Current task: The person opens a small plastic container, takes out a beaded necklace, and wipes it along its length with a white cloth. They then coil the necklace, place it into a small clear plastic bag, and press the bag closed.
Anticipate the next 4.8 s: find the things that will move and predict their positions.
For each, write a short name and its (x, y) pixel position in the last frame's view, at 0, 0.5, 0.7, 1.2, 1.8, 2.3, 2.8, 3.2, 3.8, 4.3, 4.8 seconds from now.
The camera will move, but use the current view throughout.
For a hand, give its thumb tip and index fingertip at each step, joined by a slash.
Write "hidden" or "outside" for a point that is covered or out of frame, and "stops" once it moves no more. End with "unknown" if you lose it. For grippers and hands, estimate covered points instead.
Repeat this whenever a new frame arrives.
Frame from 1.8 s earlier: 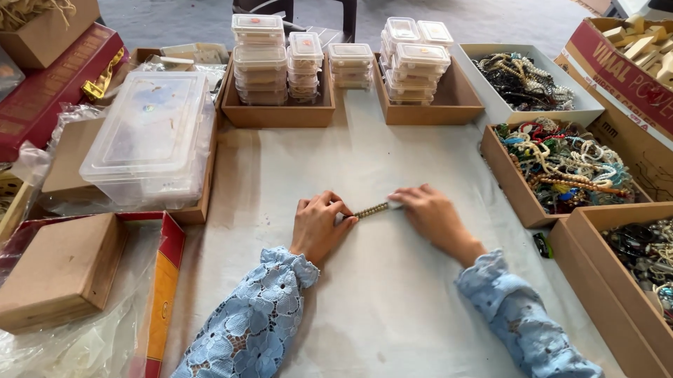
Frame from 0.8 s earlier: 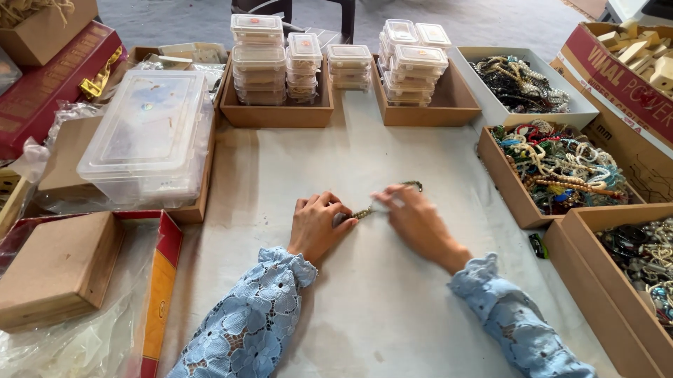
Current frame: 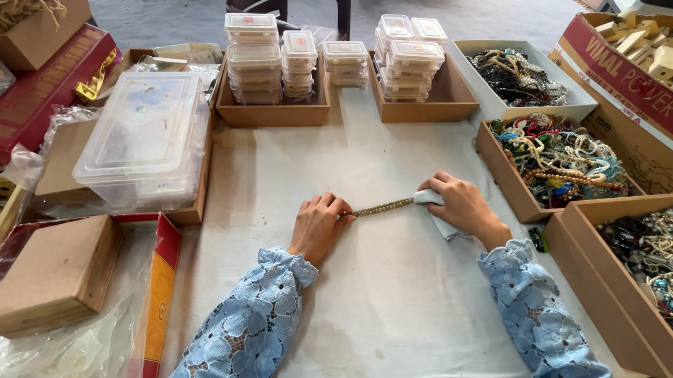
olive-green beaded necklace: (389, 206) (391, 194) (390, 194) (391, 200) (371, 206) (386, 200) (388, 197) (366, 205) (402, 190) (391, 203) (383, 205)
white cloth: (440, 213) (447, 203) (443, 215) (448, 214) (376, 199) (405, 188) (426, 182) (376, 202) (370, 205) (478, 198) (474, 194)
left hand: (352, 217)/(346, 211) (352, 214)/(347, 208) (351, 213)/(346, 209) (350, 207)/(348, 202) (352, 215)/(352, 205) (351, 215)/(348, 203) (351, 217)/(347, 203) (351, 216)/(347, 204) (350, 219)/(346, 208) (352, 218)/(348, 212) (356, 221)/(359, 219)
right hand: (427, 209)/(423, 194) (440, 182)/(430, 173) (422, 192)/(422, 183) (432, 187)/(433, 185) (382, 211)/(374, 191) (415, 193)/(402, 179) (435, 187)/(424, 177) (392, 212)/(368, 200) (383, 216)/(362, 203) (423, 185)/(420, 168) (397, 204)/(393, 198)

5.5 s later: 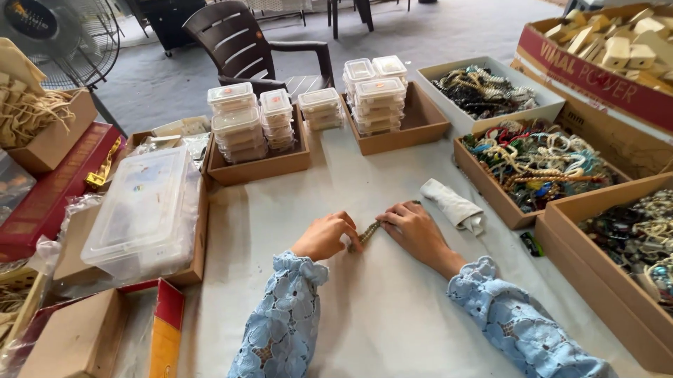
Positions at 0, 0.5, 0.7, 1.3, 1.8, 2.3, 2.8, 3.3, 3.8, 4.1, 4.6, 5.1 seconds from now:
olive-green beaded necklace: (370, 230) (372, 228) (373, 227) (373, 228) (376, 226) (376, 226) (378, 226) (369, 240) (377, 273) stops
left hand: (335, 247)/(361, 248) (347, 251)/(357, 241) (344, 240)/(357, 237) (343, 243)/(360, 242) (349, 242)/(359, 237) (357, 246)/(367, 241) (363, 247)/(365, 239) (362, 240)/(362, 235) (362, 240)/(363, 236) (364, 235)/(362, 231) (359, 236)/(362, 229) (364, 252)/(370, 206)
right hand: (384, 226)/(380, 220) (385, 226)/(384, 221) (385, 225)/(383, 219) (385, 224)/(383, 218) (387, 226)/(387, 220) (386, 224)/(387, 218) (389, 227)/(392, 223) (375, 258)/(376, 252) (373, 243)/(370, 238) stops

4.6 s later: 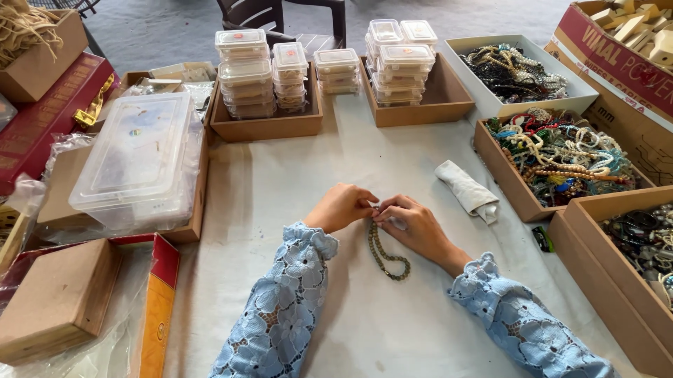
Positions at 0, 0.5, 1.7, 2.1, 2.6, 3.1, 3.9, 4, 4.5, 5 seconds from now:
olive-green beaded necklace: (384, 252) (384, 253) (360, 235) (361, 210) (381, 199) (373, 215) (380, 214) (381, 213) (380, 225) (373, 215)
left hand: (371, 212)/(374, 205) (374, 229)/(386, 183) (354, 225)/(367, 199) (341, 190)/(347, 180) (367, 203)/(381, 185) (366, 224)/(376, 204) (377, 220)/(372, 211) (376, 219)/(371, 211) (377, 215)/(371, 210) (374, 226)/(379, 197)
right hand: (380, 225)/(378, 220) (385, 223)/(379, 218) (383, 223)/(372, 215) (381, 223)/(369, 215) (384, 223)/(372, 215) (389, 216)/(381, 201) (391, 214)/(393, 209) (392, 215)/(391, 208) (387, 221)/(381, 213) (386, 220)/(382, 214)

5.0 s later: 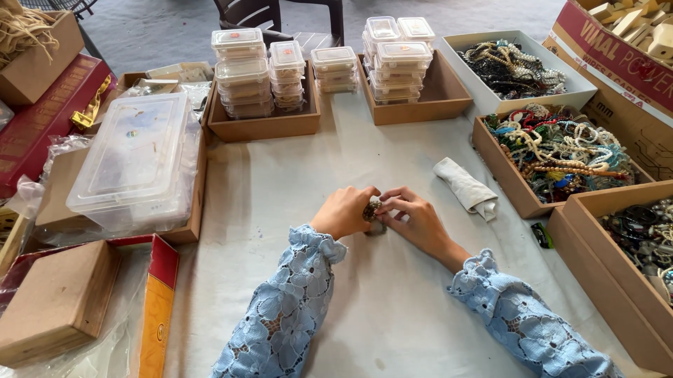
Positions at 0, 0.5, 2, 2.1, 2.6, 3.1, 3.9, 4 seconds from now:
left hand: (372, 224)/(376, 194) (360, 206)/(368, 194) (364, 203)/(371, 195) (366, 203)/(373, 195) (355, 211)/(361, 195) (359, 200)/(361, 194) (369, 216)/(365, 198) (367, 212)/(360, 194)
right hand: (384, 218)/(380, 211) (382, 220)/(374, 211) (380, 219)/(375, 208) (380, 219)/(375, 209) (381, 221)/(376, 198) stops

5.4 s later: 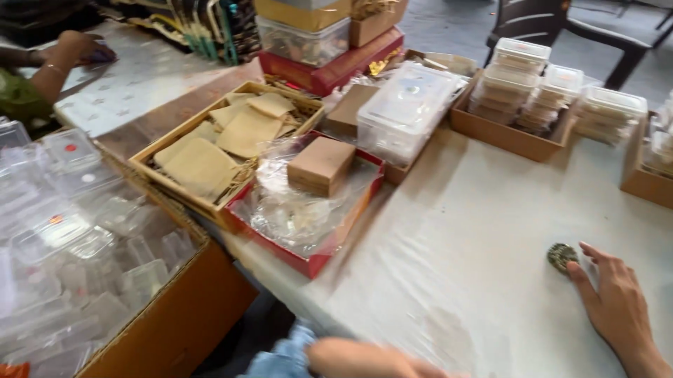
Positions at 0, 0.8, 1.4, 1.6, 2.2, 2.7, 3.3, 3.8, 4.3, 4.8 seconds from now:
small clear plastic bag: hidden hidden hidden hidden hidden hidden hidden (522, 119) (625, 206) (618, 219)
right hand: (571, 267)/(588, 247) (578, 263)/(602, 250) (572, 265)/(594, 249) (576, 266)/(599, 252) (571, 265)/(592, 253) (575, 265)/(595, 251) (576, 269)/(591, 247) (585, 256)/(598, 234) (658, 207)/(657, 199) (648, 211)/(649, 206)

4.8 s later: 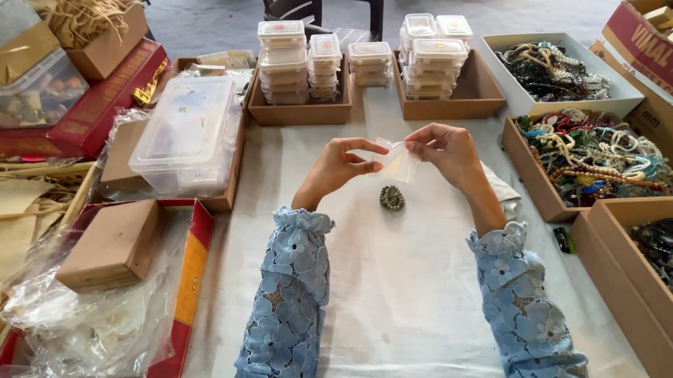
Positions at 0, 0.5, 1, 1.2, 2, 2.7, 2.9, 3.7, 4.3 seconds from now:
small clear plastic bag: (396, 161) (394, 152) (391, 157) (393, 161) (393, 159) (389, 162) (395, 167) (393, 164) (371, 154)
left hand: (381, 164)/(383, 151) (378, 162)/(379, 140) (401, 178)/(395, 131) (408, 190)/(400, 135) (406, 184)/(394, 133) (406, 183)/(393, 139) (410, 186)/(400, 144) (405, 186)/(394, 141) (388, 167)/(371, 132)
right hand: (409, 144)/(408, 140) (405, 154)/(411, 130) (404, 160)/(411, 140) (402, 163)/(410, 142) (408, 154)/(405, 159) (407, 156)/(405, 159) (409, 163)/(405, 152) (409, 155)/(407, 149) (394, 215)/(379, 192)

